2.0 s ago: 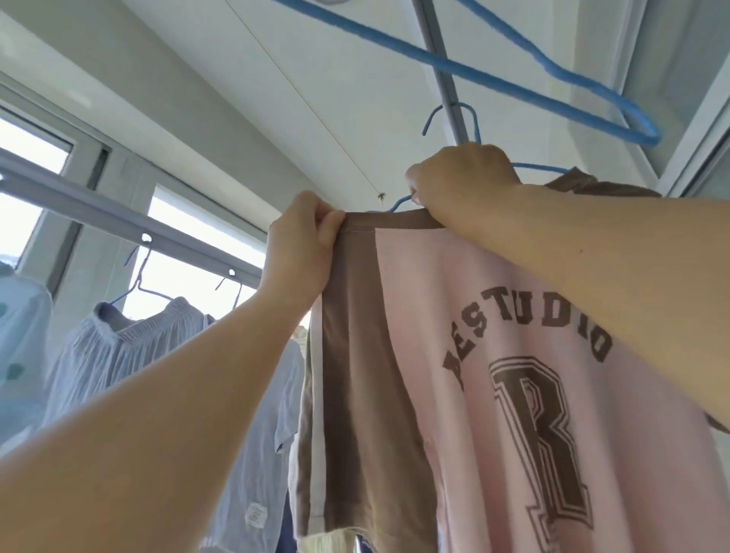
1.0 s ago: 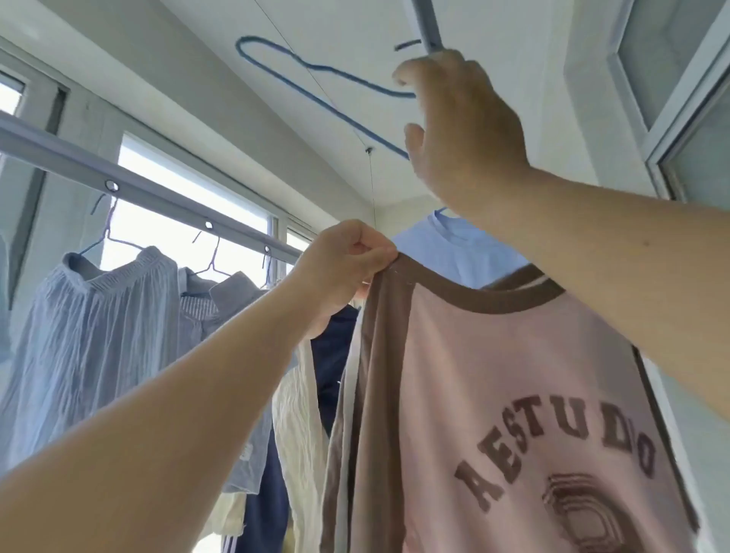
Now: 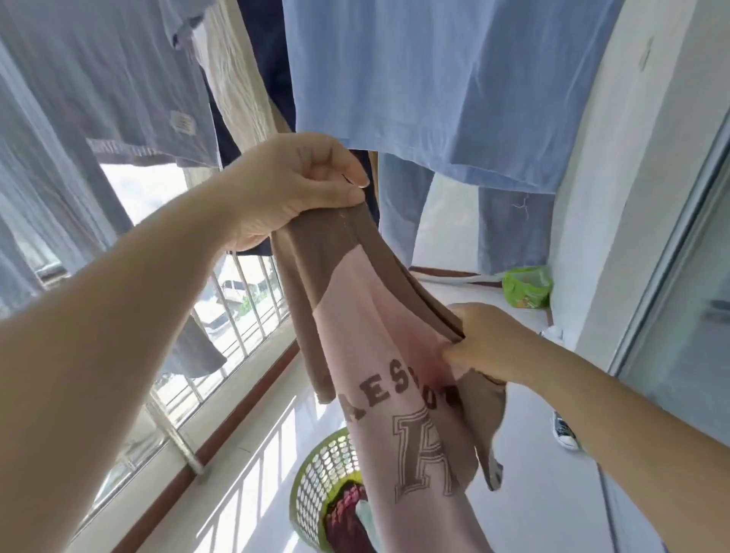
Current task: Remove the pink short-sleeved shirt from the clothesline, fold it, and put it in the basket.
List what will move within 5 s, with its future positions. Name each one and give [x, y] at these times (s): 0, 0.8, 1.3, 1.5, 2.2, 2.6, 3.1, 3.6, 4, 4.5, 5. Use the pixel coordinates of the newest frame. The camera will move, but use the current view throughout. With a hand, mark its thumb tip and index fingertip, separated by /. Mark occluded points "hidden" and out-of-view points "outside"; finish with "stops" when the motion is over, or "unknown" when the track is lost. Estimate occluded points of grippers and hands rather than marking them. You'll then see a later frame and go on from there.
pink T-shirt with brown sleeves: [394, 382] [377, 405] [382, 437] [374, 430] [356, 441] [359, 422] [341, 433] [314, 417] [338, 417] [345, 437] [349, 455]
left hand: [363, 198]/[366, 186] [343, 335]/[341, 331] [329, 341]/[327, 348] [325, 357]/[327, 365] [337, 335]/[359, 355] [354, 368]/[335, 307] [335, 364]/[338, 354] [289, 388]/[295, 382] [305, 406]/[312, 405] [325, 452]/[333, 446] [325, 456]/[334, 451]
right hand: [443, 352]/[446, 348] [410, 306]/[421, 322] [402, 330]/[422, 332] [423, 323]/[431, 336] [338, 385]/[341, 374] [353, 351]/[348, 359] [383, 417]/[382, 403] [355, 394]/[365, 396] [368, 397]/[369, 403] [375, 421]/[368, 426] [365, 446]/[364, 441]

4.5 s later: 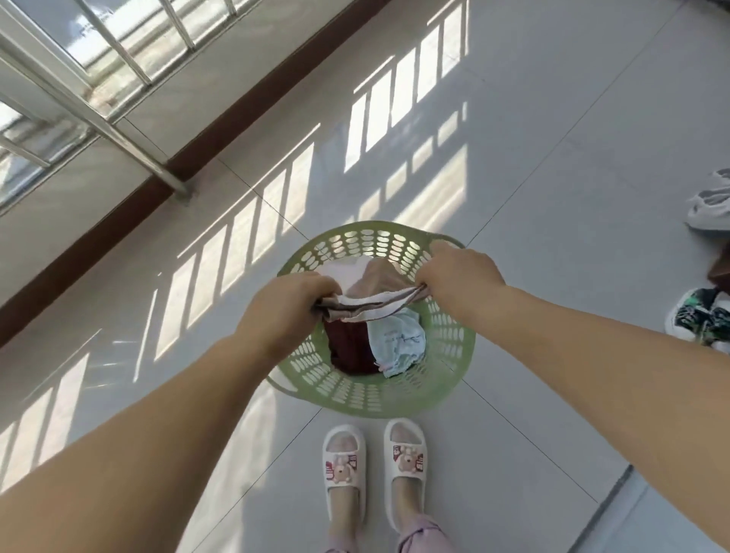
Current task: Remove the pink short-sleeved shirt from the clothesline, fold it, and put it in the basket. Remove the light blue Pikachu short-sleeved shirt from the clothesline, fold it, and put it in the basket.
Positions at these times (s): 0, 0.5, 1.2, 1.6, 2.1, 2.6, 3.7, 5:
pink T-shirt with brown sleeves: [367, 287] [367, 309] [372, 308] [376, 310] [381, 313] [374, 335] hidden hidden
left hand: [317, 302]/[339, 292] [321, 291]/[340, 285] [347, 335]/[360, 336] [355, 312]/[360, 319] [362, 312]/[373, 286] [424, 250]/[425, 250] unknown
right hand: [442, 272]/[422, 269] [402, 296]/[403, 289] [421, 319]/[387, 319] [407, 318]/[395, 315] [413, 315]/[401, 295] [432, 252]/[418, 248] unknown

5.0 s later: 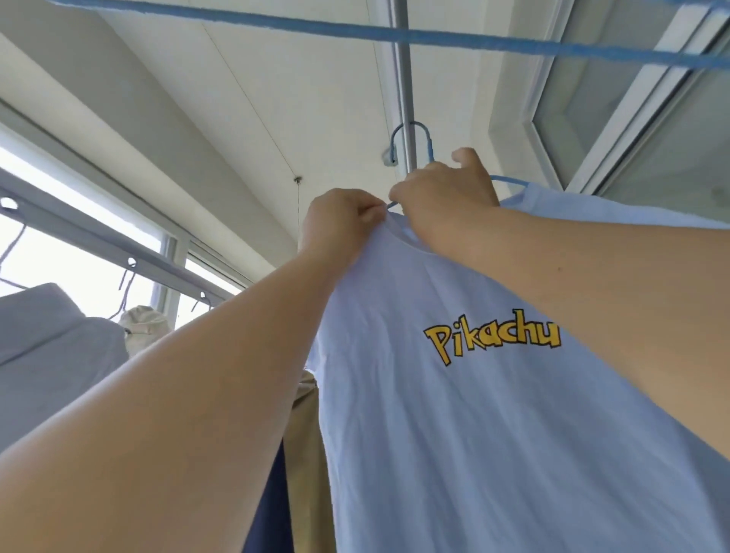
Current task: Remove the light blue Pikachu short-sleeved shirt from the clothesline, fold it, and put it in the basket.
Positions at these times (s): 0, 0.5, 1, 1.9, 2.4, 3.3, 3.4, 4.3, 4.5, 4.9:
light blue Pikachu T-shirt: [502, 393] [495, 389] [485, 393] [481, 389] [459, 411] outside outside outside outside outside
blue wire hanger: [436, 177] [436, 187] [429, 180] [415, 185] [399, 216] [426, 263] [426, 263] hidden hidden hidden
left hand: [374, 205]/[386, 204] [335, 212]/[342, 222] [333, 221]/[319, 252] [313, 263]/[313, 280] [324, 304]/[319, 318] [409, 488]/[404, 477] [419, 525]/[418, 511] outside outside outside
right hand: [420, 197]/[396, 205] [436, 187]/[413, 196] [403, 196]/[390, 209] [347, 221]/[373, 241] [336, 207]/[340, 215] [444, 459]/[449, 480] [454, 514]/[458, 529] outside outside outside

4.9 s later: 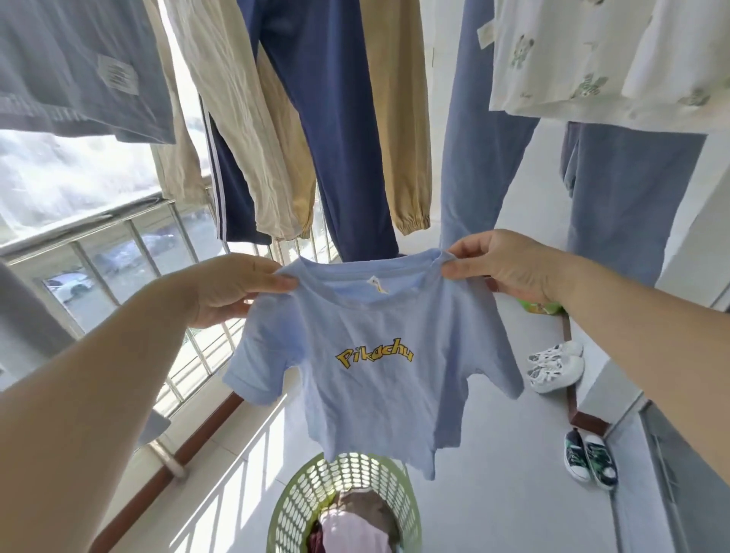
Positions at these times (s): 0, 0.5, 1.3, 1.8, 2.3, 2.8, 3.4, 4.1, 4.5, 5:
light blue Pikachu T-shirt: [374, 356] [384, 367] [386, 350] [391, 382] [373, 404] [348, 440] [324, 411] [335, 506] [343, 537] [345, 547]
left hand: [305, 299]/[302, 293] [350, 294]/[357, 293] [372, 306]/[370, 268] [379, 314]/[367, 302] [360, 350]/[344, 342] [338, 370]/[323, 365] [296, 391]/[306, 388] [307, 548]/[320, 538] outside [324, 552]/[329, 514]
right hand: [436, 274]/[433, 271] [377, 267]/[394, 285] [373, 282]/[362, 278] [440, 338]/[454, 335] [424, 323]/[421, 326] [375, 384]/[397, 376] [360, 384]/[359, 383] [358, 501]/[360, 512] outside [357, 524]/[353, 511]

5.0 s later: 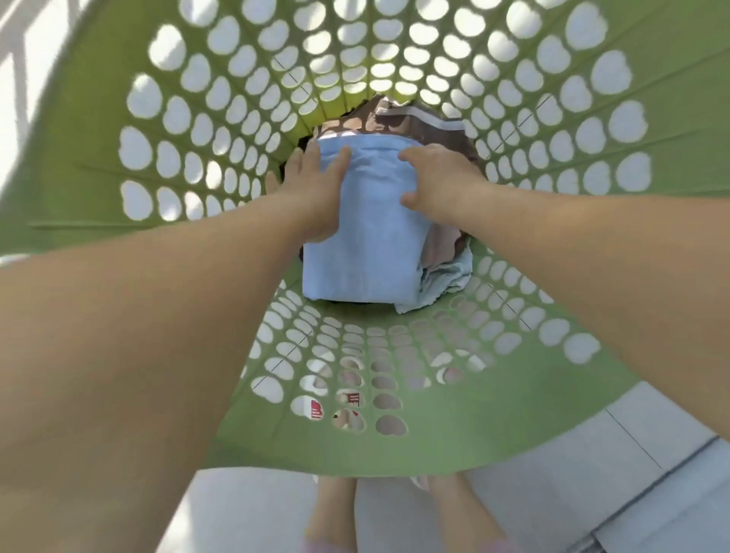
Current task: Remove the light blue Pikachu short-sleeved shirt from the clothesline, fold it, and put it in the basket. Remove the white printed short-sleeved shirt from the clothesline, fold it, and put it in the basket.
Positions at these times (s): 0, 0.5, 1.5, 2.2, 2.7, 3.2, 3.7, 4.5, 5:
light blue Pikachu T-shirt: [365, 222] [389, 292] stops
left hand: [315, 216]/[341, 142] [374, 2]/outside unknown
right hand: [406, 190]/[402, 157] outside unknown

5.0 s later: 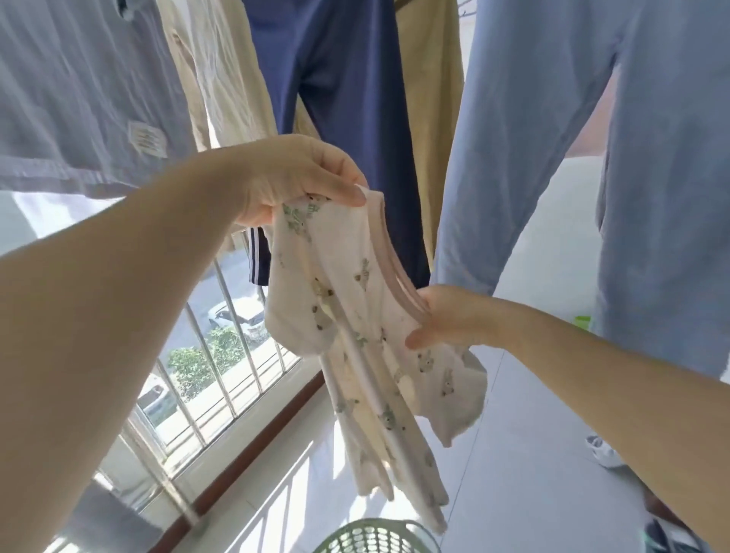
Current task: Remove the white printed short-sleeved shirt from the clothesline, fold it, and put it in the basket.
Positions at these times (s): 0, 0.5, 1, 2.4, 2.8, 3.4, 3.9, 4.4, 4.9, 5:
white bear-print T-shirt: [371, 336] [331, 405] [349, 436] [352, 460] [353, 457] [328, 478] [327, 490] [333, 550] [332, 552] outside
left hand: [362, 207]/[364, 203] [308, 329]/[296, 324] [299, 397]/[294, 391] [329, 401]/[335, 396] [343, 424]/[339, 416] [314, 433]/[314, 425] [307, 462]/[308, 459] [299, 521]/[309, 515] outside outside
right hand: [407, 345]/[405, 338] [401, 325]/[402, 331] [395, 359]/[393, 358] [333, 395]/[329, 402] [342, 396]/[341, 400] [358, 399]/[366, 404] [342, 450]/[352, 442] [342, 495]/[329, 489] [353, 532]/[337, 537] outside

